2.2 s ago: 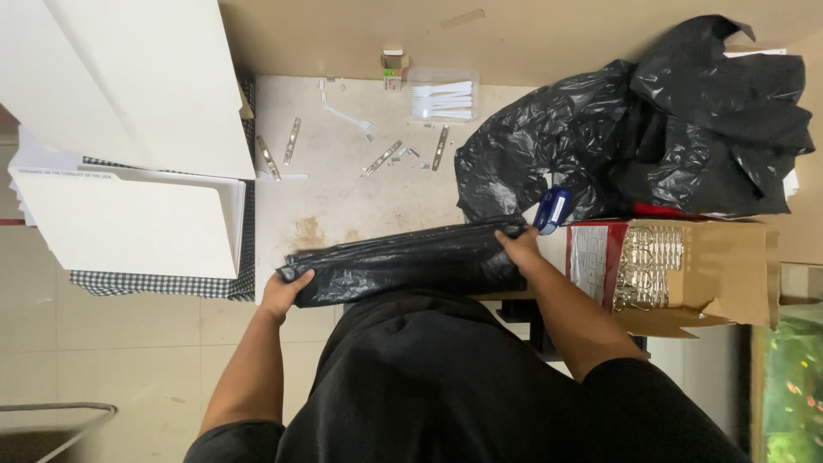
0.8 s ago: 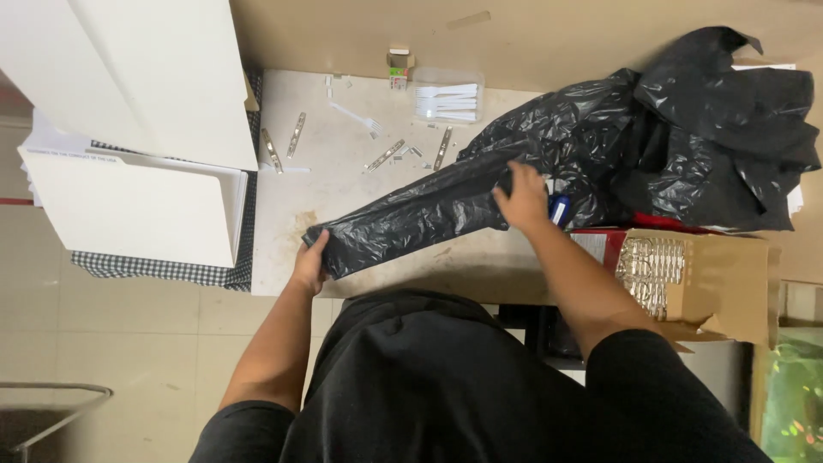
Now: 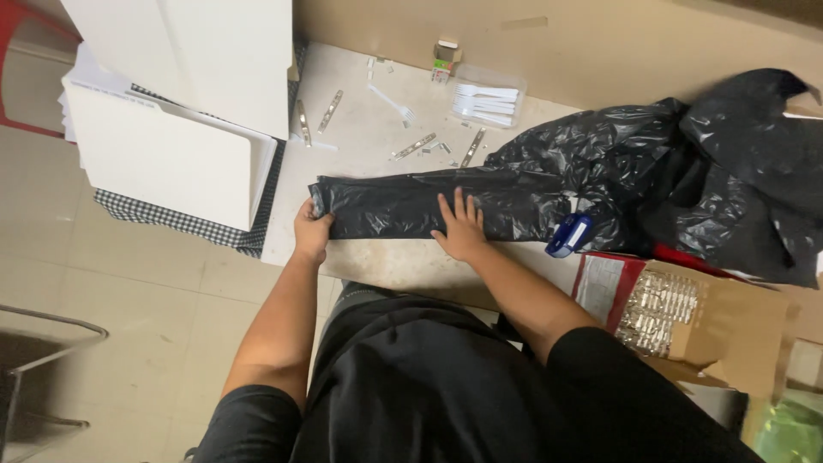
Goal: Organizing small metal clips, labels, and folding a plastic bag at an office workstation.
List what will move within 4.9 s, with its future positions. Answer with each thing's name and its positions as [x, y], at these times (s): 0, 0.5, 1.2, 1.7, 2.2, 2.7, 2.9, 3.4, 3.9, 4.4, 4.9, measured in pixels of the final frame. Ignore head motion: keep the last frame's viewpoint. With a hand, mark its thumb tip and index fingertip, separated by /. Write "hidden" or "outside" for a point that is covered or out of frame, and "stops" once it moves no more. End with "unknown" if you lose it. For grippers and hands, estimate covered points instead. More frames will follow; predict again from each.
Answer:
folded black plastic bag: [435, 206] [434, 206] [435, 206] [428, 207] [445, 208] [441, 210] [441, 211] [435, 208] [441, 208] [441, 208] [415, 206]
left hand: [333, 215]/[326, 194] [329, 214]/[328, 212] [341, 217]/[340, 199] [330, 212]/[327, 196] [366, 206]/[361, 193] [354, 226]/[343, 215] [358, 223]/[349, 221] [360, 218]/[356, 217] [368, 232]/[368, 219] [363, 224]/[364, 218] [338, 213]/[339, 202]
right hand: [433, 234]/[442, 194] [371, 236]/[371, 196] [351, 234]/[362, 192] [350, 238]/[364, 194] [391, 212]/[402, 196] [384, 206]/[410, 193] [382, 222]/[397, 180] [371, 222]/[373, 186] [373, 238]/[376, 200] [375, 237]/[392, 189] [360, 238]/[374, 194]

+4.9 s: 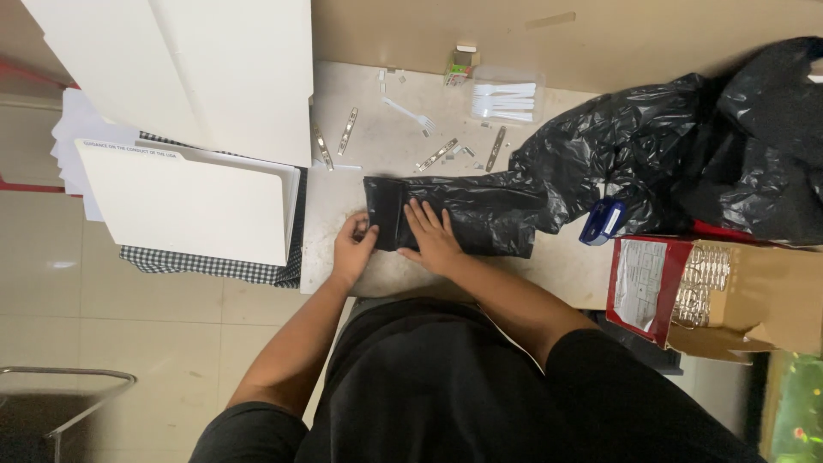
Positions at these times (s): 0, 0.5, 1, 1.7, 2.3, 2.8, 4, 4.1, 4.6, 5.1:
folded black plastic bag: [453, 213] [463, 213] [466, 214] [464, 229] [456, 241] [458, 239] [445, 245] stops
left hand: [374, 229]/[372, 217] [417, 248]/[413, 229] [393, 223]/[385, 218] [419, 250]/[409, 224] [411, 262]/[402, 233] [407, 244]/[405, 238] [388, 252]/[385, 243] [388, 252]/[386, 244] [386, 252]/[386, 244] [393, 248]/[394, 246]
right hand: [399, 252]/[409, 206] [437, 206]/[432, 205] [439, 217]/[435, 208] [441, 200]/[441, 204] [439, 206]/[440, 208] [436, 215]/[437, 202] [515, 209]/[527, 198] [513, 206]/[518, 207] [519, 203]/[517, 206] [464, 251]/[471, 214]

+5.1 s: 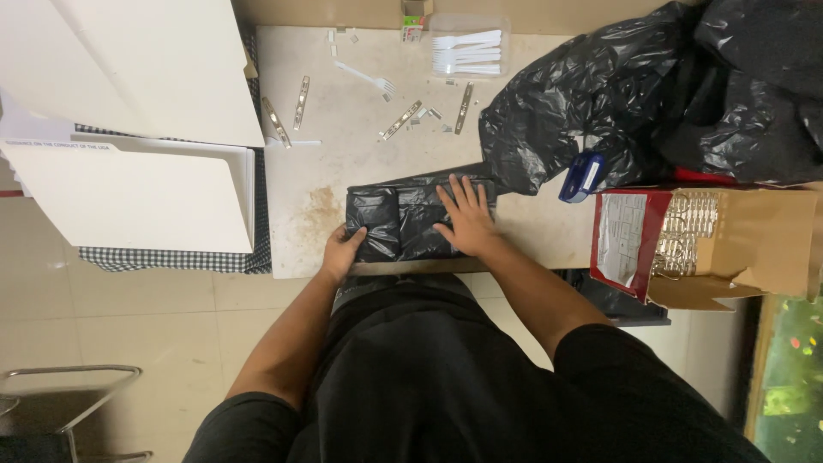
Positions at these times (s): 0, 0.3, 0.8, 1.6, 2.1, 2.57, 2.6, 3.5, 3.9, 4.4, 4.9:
folded black plastic bag: [420, 220] [420, 219] [423, 212] [428, 196] [418, 199] [396, 186] [392, 187] [411, 168] [424, 166] [417, 131] [435, 176]
left hand: [364, 228]/[366, 226] [369, 238]/[367, 223] [374, 234]/[366, 216] [392, 216]/[381, 204] [399, 207]/[397, 202] [386, 206]/[380, 188] [383, 203]/[377, 185] [394, 210]/[400, 182] [329, 165]/[372, 167] [366, 165]/[361, 115] [366, 160]/[356, 122]
right hand: [436, 226]/[440, 187] [426, 228]/[430, 182] [407, 221]/[408, 193] [428, 198]/[426, 190] [423, 194]/[430, 186] [470, 174]/[471, 180] [474, 174]/[470, 187] [453, 176]/[450, 161] [465, 182]/[474, 125] [480, 151]/[493, 83] [524, 130]/[524, 103]

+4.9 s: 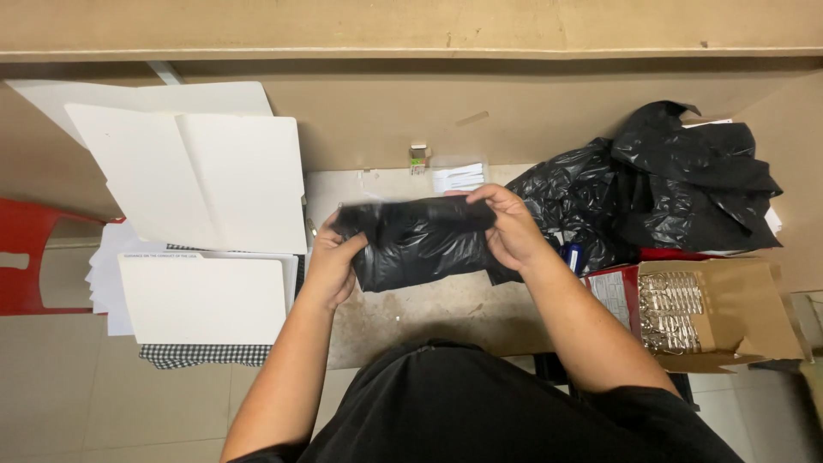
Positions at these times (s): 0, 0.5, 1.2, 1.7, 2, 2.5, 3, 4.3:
folded black plastic bag: [418, 240] [429, 232] [419, 239] [420, 214] [420, 220] [414, 256] [421, 258] [432, 189]
left hand: [370, 233]/[363, 209] [354, 220]/[349, 223] [419, 256]/[426, 207] [409, 244]/[404, 189] [393, 268]/[391, 210] [413, 184]/[412, 170] [410, 186]/[407, 188] [420, 263]/[390, 199]
right hand: [473, 205]/[469, 189] [490, 190]/[494, 195] [470, 187]/[472, 189] [461, 172]/[454, 141] [465, 175]/[467, 147] [429, 200]/[422, 182] [436, 203]/[437, 194] [438, 194]/[443, 174]

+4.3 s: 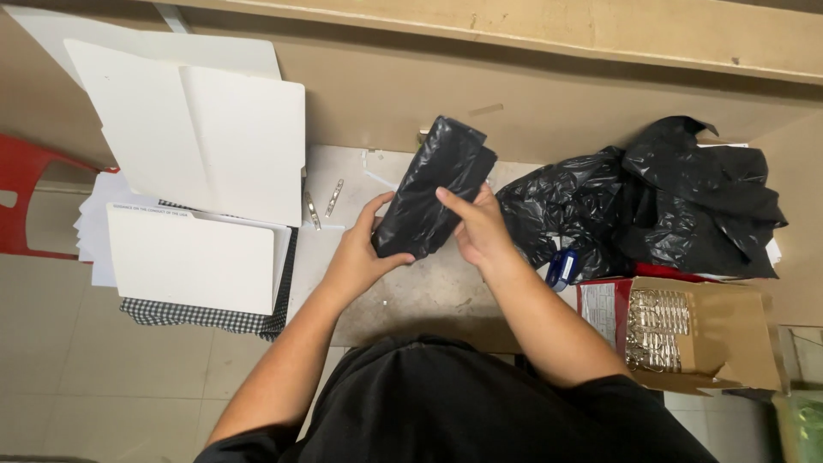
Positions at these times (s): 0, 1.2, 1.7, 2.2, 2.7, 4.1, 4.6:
folded black plastic bag: [433, 188] [420, 218] [439, 205] [418, 205] [409, 205] [580, 329] [612, 382]
left hand: [413, 262]/[389, 193] [389, 244]/[389, 226] [360, 226]/[386, 214] [351, 227]/[364, 219] [338, 219]/[348, 211] [537, 281]/[547, 286] [569, 349]/[571, 354]
right hand: [439, 193]/[446, 172] [438, 247]/[433, 235] [475, 201]/[471, 181] [459, 192]/[454, 180] [482, 187]/[450, 177] [610, 355]/[630, 354] [647, 407]/[657, 404]

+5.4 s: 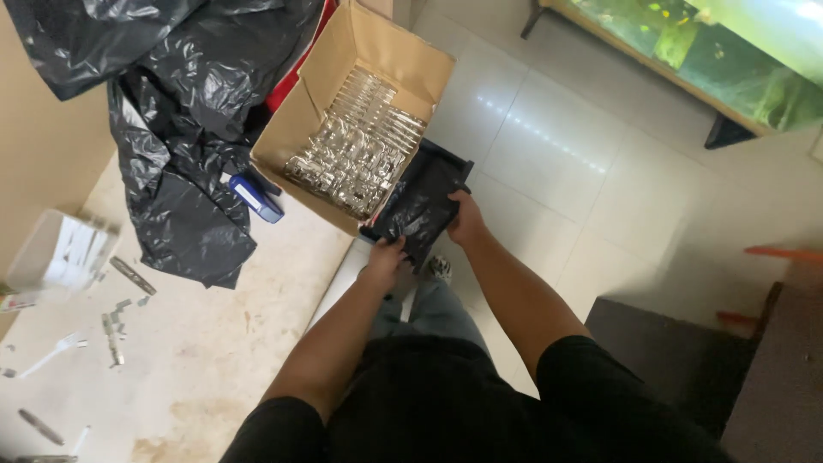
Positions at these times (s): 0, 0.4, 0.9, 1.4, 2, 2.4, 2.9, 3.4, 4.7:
folded black plastic bag: [419, 210] [398, 217] [407, 223] [408, 231] [408, 236] [398, 233] [418, 266] stops
left hand: [405, 238]/[404, 234] [392, 246]/[391, 251] [410, 251]/[389, 216] [410, 253]/[386, 221] [404, 257]/[382, 220] [388, 265]/[360, 238] [402, 340]/[378, 304] [436, 420]/[424, 383] outside
right hand: [451, 192]/[445, 184] [421, 201]/[428, 174] [411, 237]/[393, 193] [412, 242]/[398, 201] [412, 235]/[395, 197] [409, 229]/[400, 191] [435, 299]/[439, 249] [486, 360]/[471, 323] outside

